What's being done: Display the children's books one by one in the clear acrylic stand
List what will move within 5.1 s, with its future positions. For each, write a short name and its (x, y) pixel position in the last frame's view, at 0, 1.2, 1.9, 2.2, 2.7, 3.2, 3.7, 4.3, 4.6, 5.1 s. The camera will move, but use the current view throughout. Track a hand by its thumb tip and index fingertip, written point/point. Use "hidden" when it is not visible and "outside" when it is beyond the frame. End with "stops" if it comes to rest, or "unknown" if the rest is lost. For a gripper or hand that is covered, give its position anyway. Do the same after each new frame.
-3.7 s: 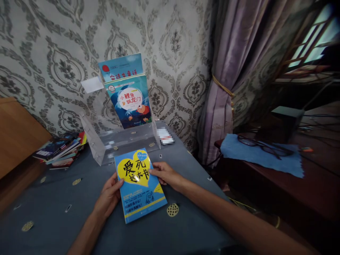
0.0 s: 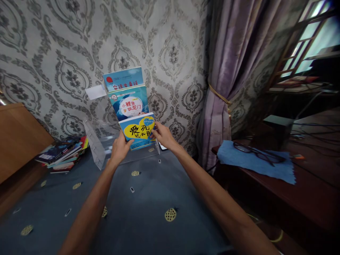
blue book with yellow heart: (139, 133) (142, 127) (139, 128) (138, 127) (139, 127) (140, 129) (141, 128) stops
left hand: (132, 139)/(127, 131) (132, 133)/(127, 121) (128, 129)/(126, 128) (128, 128)/(127, 129) (128, 130)/(127, 131) (128, 133)/(127, 134) (127, 145)/(129, 139) (89, 158)/(96, 155) (62, 163)/(58, 155) (53, 165)/(58, 156)
right hand: (152, 131)/(148, 126) (155, 126)/(150, 122) (153, 130)/(149, 123) (152, 132)/(148, 126) (153, 131)/(149, 126) (154, 130)/(150, 126) (149, 136)/(145, 136) (132, 170)/(129, 171) stops

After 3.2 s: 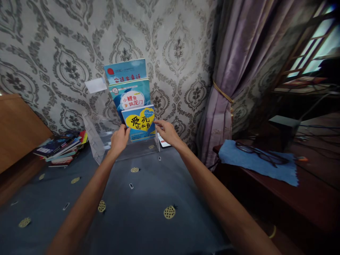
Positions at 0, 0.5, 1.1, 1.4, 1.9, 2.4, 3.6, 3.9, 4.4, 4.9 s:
dark blue glossy book: (52, 146) (52, 146) (52, 146) (52, 146) (50, 145) (50, 147) (52, 153) (54, 159) (62, 167) (77, 179)
left hand: (129, 129)/(127, 130) (127, 141)/(129, 135) (88, 153)/(95, 151) (59, 158)/(56, 149) (50, 159)/(55, 150) (51, 158)/(55, 155) (55, 167)/(62, 155) (62, 171)/(65, 161) (73, 179)/(78, 167) (81, 171)/(80, 169)
right hand: (155, 126)/(151, 122) (150, 133)/(146, 132) (132, 166)/(128, 167) stops

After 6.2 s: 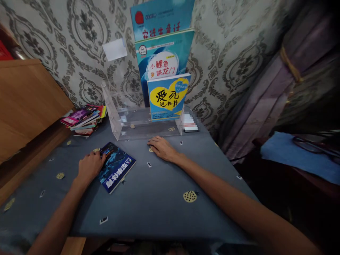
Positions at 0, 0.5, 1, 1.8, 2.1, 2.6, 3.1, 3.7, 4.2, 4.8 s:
dark blue glossy book: (113, 166) (133, 163) (156, 166) (169, 168) stops
left hand: (105, 155)/(98, 156) (118, 161)/(111, 162) (139, 155)/(136, 155) (156, 165)/(156, 161) (160, 169)/(162, 168) (152, 148)/(154, 147) (152, 150)/(155, 147) (161, 149)/(162, 148) (173, 145)/(181, 144) (172, 146)/(180, 144)
right hand: (150, 146)/(146, 146) (163, 144)/(158, 143) (172, 143)/(166, 142) (178, 140)/(174, 138) (179, 141)/(173, 139) (178, 142)/(172, 141) (177, 142)/(171, 140) (181, 139)/(175, 136) stops

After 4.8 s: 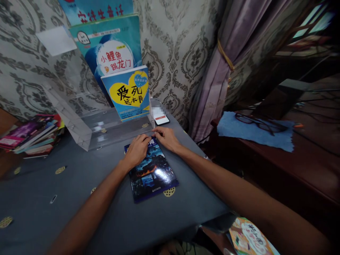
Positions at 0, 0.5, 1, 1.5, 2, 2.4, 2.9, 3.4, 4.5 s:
dark blue glossy book: (149, 167) (148, 167) (148, 161) (145, 155) stops
left hand: (147, 143)/(154, 140) (161, 163)/(160, 151) (167, 186)/(168, 162) (163, 175)/(165, 158) (163, 174)/(170, 167) (162, 174)/(169, 168) (124, 147)/(129, 143) (126, 172)/(137, 168) (159, 178)/(168, 174)

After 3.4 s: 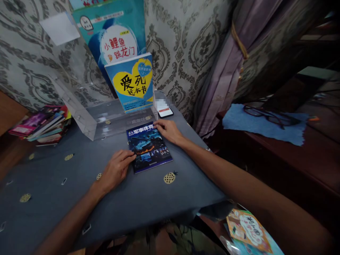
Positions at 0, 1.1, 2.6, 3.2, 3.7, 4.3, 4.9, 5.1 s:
dark blue glossy book: (148, 146) (147, 145) (134, 152) (128, 153) stops
left hand: (129, 160)/(140, 157) (161, 166)/(169, 164) (145, 165)/(146, 153) (152, 153)/(146, 147) (148, 155)/(145, 147) stops
right hand: (157, 126)/(152, 125) (156, 126)/(152, 126) (156, 129)/(150, 126) (151, 134)/(145, 133) (151, 133)/(146, 132) (154, 132)/(149, 137) stops

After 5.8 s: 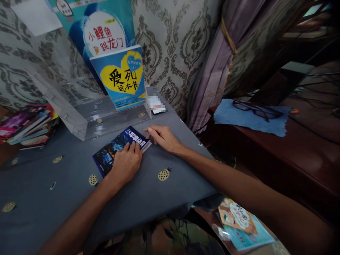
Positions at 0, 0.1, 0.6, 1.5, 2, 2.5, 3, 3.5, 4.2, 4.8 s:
dark blue glossy book: (121, 152) (121, 152) (121, 152) (120, 152) (120, 153) (122, 156) (131, 149) (133, 146) stops
left hand: (140, 150)/(138, 147) (140, 150)/(138, 147) (139, 151)/(138, 148) (142, 152)/(139, 145) (140, 152)/(138, 146) (122, 155)/(119, 147) (131, 168)/(127, 154) (137, 165)/(131, 151) (143, 163)/(140, 153) (142, 162)/(140, 153)
right hand: (147, 128)/(143, 134) (148, 126)/(144, 133) (149, 126)/(145, 134) (145, 134)/(147, 143) (143, 140)/(146, 143) (143, 138)/(145, 142) (142, 132)/(140, 133) (142, 128)/(137, 127) (146, 137)/(140, 137) (149, 144)/(142, 145)

